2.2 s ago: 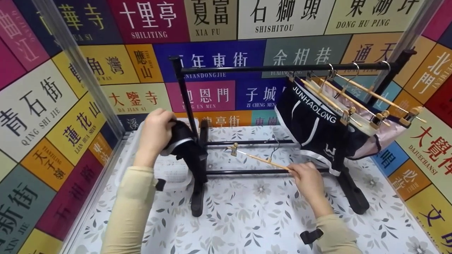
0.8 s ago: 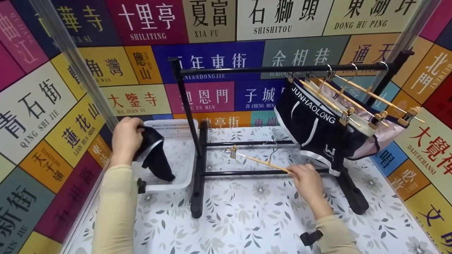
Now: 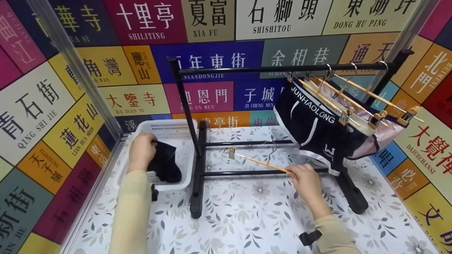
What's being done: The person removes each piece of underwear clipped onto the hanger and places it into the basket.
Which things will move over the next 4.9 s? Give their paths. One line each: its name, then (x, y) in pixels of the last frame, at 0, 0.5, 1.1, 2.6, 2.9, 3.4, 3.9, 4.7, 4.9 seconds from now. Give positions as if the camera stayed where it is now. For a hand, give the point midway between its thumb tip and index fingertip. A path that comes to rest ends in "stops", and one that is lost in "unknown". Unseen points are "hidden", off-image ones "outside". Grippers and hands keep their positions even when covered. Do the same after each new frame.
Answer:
black underwear with grey trim: (165, 162) (168, 166) (169, 166) (177, 169) (179, 170) (172, 169) stops
wooden clip hanger: (267, 164) (267, 165) (267, 165) (272, 151) (274, 146) (277, 136) (275, 126) (267, 112) (263, 108)
left hand: (160, 139) (164, 146) (166, 149) (179, 156) (183, 156) (192, 159) (203, 161) (219, 165) (222, 168)
right hand: (290, 167) (290, 167) (290, 167) (297, 154) (299, 148) (302, 139) (302, 128) (295, 113) (291, 110)

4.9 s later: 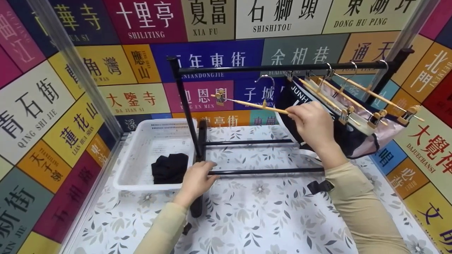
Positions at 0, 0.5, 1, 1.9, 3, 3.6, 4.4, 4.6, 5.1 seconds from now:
wooden clip hanger: (263, 107) (252, 101) (246, 96) (238, 93) (240, 95) stops
left hand: (222, 167) (228, 171) (233, 175) (241, 176) (247, 172) (248, 167) (252, 161) stops
right hand: (291, 109) (280, 102) (272, 97) (263, 95) (267, 102) (278, 104) (310, 99) (317, 98) (329, 98)

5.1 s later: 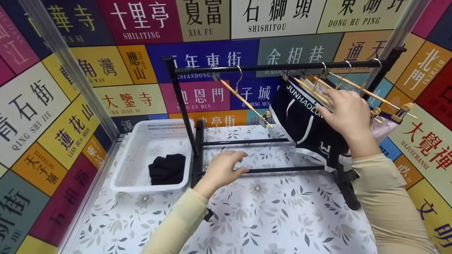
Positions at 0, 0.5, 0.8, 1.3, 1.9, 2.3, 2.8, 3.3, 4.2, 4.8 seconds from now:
black JUNHAOLONG boxer briefs: (305, 126) (305, 126) (305, 126) (305, 124) (303, 124) (302, 121) (296, 125) (286, 142) (271, 161) (267, 166)
wooden clip hanger: (312, 94) (312, 94) (312, 94) (313, 93) (312, 93) (312, 89) (306, 95) (292, 116) (273, 140) (267, 146)
left hand: (252, 158) (251, 157) (249, 155) (245, 153) (240, 146) (241, 139) (241, 133) (235, 129) (231, 128) (233, 136)
right hand: (324, 97) (331, 100) (334, 102) (337, 107) (340, 103) (341, 100) (336, 106) (324, 123) (304, 142) (298, 147)

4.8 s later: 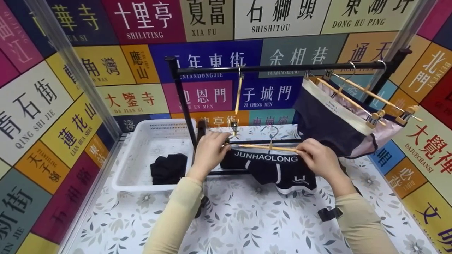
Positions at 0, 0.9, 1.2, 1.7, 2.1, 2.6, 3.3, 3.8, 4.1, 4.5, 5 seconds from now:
black JUNHAOLONG boxer briefs: (269, 168) (262, 172) (258, 174) (252, 177) (252, 178) stops
wooden clip hanger: (270, 148) (260, 152) (258, 155) (254, 160) (253, 163) stops
left hand: (235, 137) (227, 147) (224, 150) (222, 155) (222, 158) stops
right hand: (301, 149) (291, 149) (286, 152) (283, 157) (281, 159) (280, 160) stops

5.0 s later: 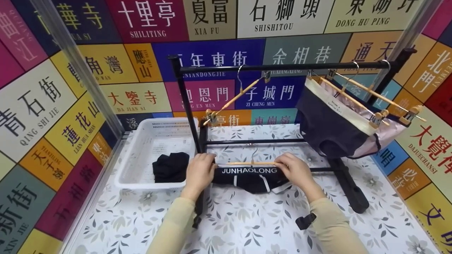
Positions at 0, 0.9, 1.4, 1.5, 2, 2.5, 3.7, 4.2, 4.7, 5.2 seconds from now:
left hand: (220, 156) (232, 156) (236, 157) (236, 158) (236, 160) (233, 162) stops

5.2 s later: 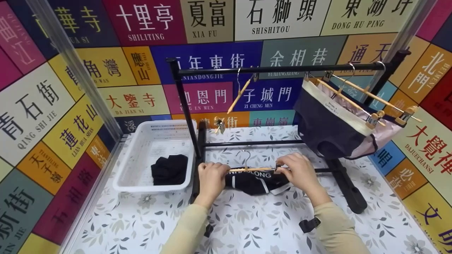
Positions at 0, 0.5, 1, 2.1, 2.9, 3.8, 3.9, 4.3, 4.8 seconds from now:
right hand: (281, 163) (281, 160) (280, 157) (278, 157) (269, 161) stops

